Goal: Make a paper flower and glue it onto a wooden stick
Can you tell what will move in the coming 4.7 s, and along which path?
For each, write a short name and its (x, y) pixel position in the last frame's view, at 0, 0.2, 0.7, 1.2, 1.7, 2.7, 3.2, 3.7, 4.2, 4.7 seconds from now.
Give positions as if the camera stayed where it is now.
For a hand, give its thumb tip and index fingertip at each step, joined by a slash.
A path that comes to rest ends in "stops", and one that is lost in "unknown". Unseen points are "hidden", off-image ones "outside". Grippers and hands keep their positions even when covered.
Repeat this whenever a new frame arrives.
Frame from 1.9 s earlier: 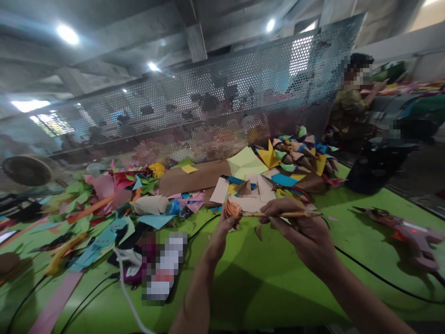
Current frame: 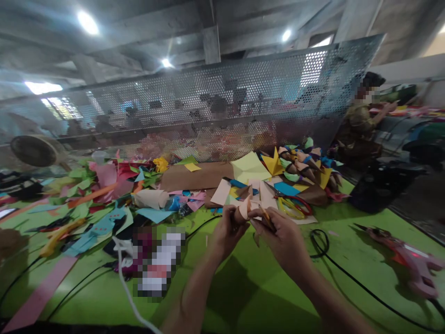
peach paper flower: (242, 212) (243, 211) (241, 208) (230, 197) (229, 199) (210, 193) (202, 189) (203, 191) stops
yellow pencil: (265, 214) (263, 214) (257, 217) (303, 244) (304, 251) (303, 252) (308, 248) (314, 246) (310, 253) (309, 250)
left hand: (246, 223)/(238, 212) (247, 224)/(238, 212) (245, 221)/(235, 210) (230, 212)/(231, 202) (224, 213)/(230, 204) (210, 206)/(213, 199) (205, 204)/(207, 200) (210, 207)/(207, 199) (212, 207)/(210, 195) (213, 208)/(213, 201)
right hand: (254, 220)/(250, 217) (251, 219)/(250, 219) (250, 218)/(249, 219) (297, 220)/(284, 224) (296, 226)/(283, 233) (297, 226)/(284, 230) (301, 219)/(291, 227) (308, 215)/(299, 226) (299, 221)/(295, 236) (298, 222)/(295, 238)

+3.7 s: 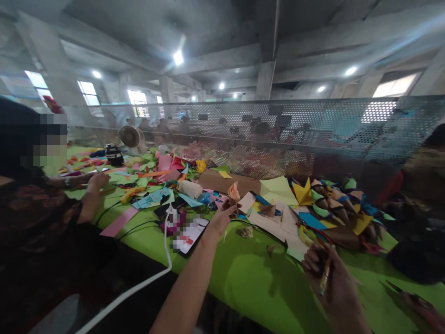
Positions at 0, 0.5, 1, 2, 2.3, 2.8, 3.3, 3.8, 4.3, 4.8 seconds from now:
peach paper flower: (234, 193) (235, 194) (237, 194) (245, 197) (245, 198) (245, 198) (244, 197) (247, 199) stops
yellow pencil: (326, 272) (320, 277) (319, 273) (281, 208) (278, 207) (276, 210) (277, 208) (272, 209) (262, 210) (264, 208)
left hand: (237, 206)/(234, 201) (240, 206)/(238, 198) (240, 206)/(241, 202) (248, 212)/(248, 201) (248, 211)/(248, 200) (248, 212)/(248, 200) (246, 210)/(247, 201) (249, 212)/(249, 203) stops
right hand: (325, 242)/(315, 250) (315, 246)/(308, 259) (314, 247)/(308, 261) (273, 207)/(271, 204) (269, 205)/(266, 203) (267, 209)/(264, 206) (270, 208)/(267, 205) (272, 208)/(265, 207) (254, 210)/(249, 207) (256, 209)/(251, 206)

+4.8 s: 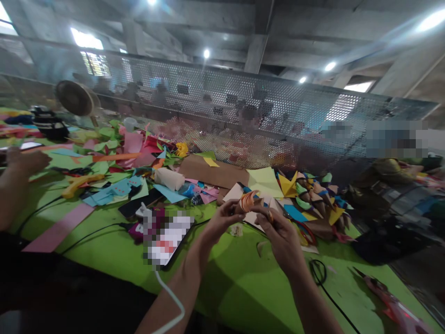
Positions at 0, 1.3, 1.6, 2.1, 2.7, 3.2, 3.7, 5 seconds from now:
peach paper flower: (248, 201) (249, 201) (246, 211) (236, 205) (240, 217) (252, 223) (261, 231) (259, 240)
yellow pencil: (269, 216) (274, 217) (294, 227) (310, 268) (281, 271) stops
pink hot glue gun: (391, 303) (391, 303) (391, 303) (391, 303) (391, 303) (388, 303) (418, 281) (324, 268)
left hand: (248, 217)/(245, 204) (247, 215)/(244, 202) (243, 217)/(245, 207) (241, 217)/(241, 204) (247, 225)/(245, 213) (253, 231)/(255, 218) (247, 218)/(261, 225) (253, 218)/(257, 234)
right hand: (257, 215)/(250, 210) (259, 215)/(254, 207) (281, 223)/(275, 213) (300, 236)/(284, 229) (363, 280)/(356, 273) (391, 316)/(400, 321) (388, 289)/(386, 281) (318, 276)/(302, 266)

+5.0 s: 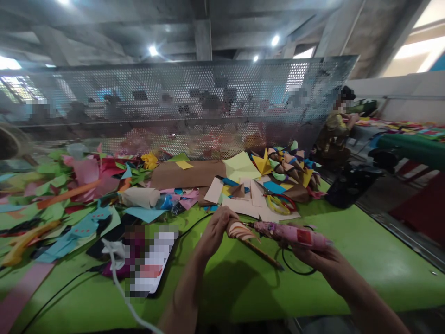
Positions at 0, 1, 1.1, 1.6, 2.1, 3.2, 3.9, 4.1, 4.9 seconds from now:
peach paper flower: (240, 230) (240, 231) (241, 231) (238, 229) (239, 231) (241, 234) (235, 228) (234, 227) (226, 228)
pink hot glue gun: (296, 237) (290, 233) (291, 234) (293, 236) (292, 236) (285, 236) (294, 237) (313, 228) (344, 236)
left hand: (228, 211)/(238, 224) (229, 212)/(238, 224) (229, 212)/(238, 223) (227, 211)/(237, 224) (227, 212)/(237, 223) (232, 214)/(240, 226) (224, 211)/(236, 224) (222, 210)/(235, 221) (218, 208)/(232, 221)
right hand: (293, 246)/(282, 240) (284, 243)/(285, 244) (286, 244)/(285, 244) (288, 245)/(283, 244) (286, 244)/(280, 242) (283, 248)/(285, 254) (291, 247)/(285, 246) (307, 240)/(295, 239) (359, 236)/(364, 239)

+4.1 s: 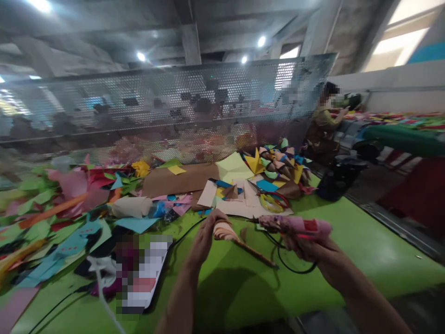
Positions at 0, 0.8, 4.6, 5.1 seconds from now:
peach paper flower: (225, 231) (216, 233) (212, 241) (212, 229)
pink hot glue gun: (299, 226) (330, 230) stops
right hand: (294, 239)/(285, 238) (346, 228)/(351, 230) (231, 240)/(217, 223) (234, 245)/(221, 226)

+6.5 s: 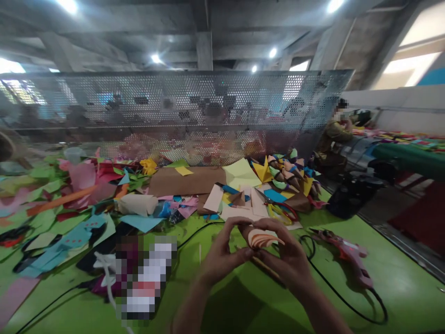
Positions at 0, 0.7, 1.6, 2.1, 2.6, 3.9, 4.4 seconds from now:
peach paper flower: (261, 238) (261, 240) (265, 235) (261, 225) (236, 202) (191, 196) (196, 200)
left hand: (253, 250)/(249, 224) (254, 250)/(250, 227) (252, 249)/(251, 227) (248, 238)/(247, 220) (236, 222)/(234, 212) (200, 208)/(191, 201) (201, 215)/(193, 205)
right hand: (255, 247)/(258, 226) (256, 244)/(258, 228) (257, 242)/(260, 228) (254, 236)/(257, 220) (252, 236)/(256, 212) unknown

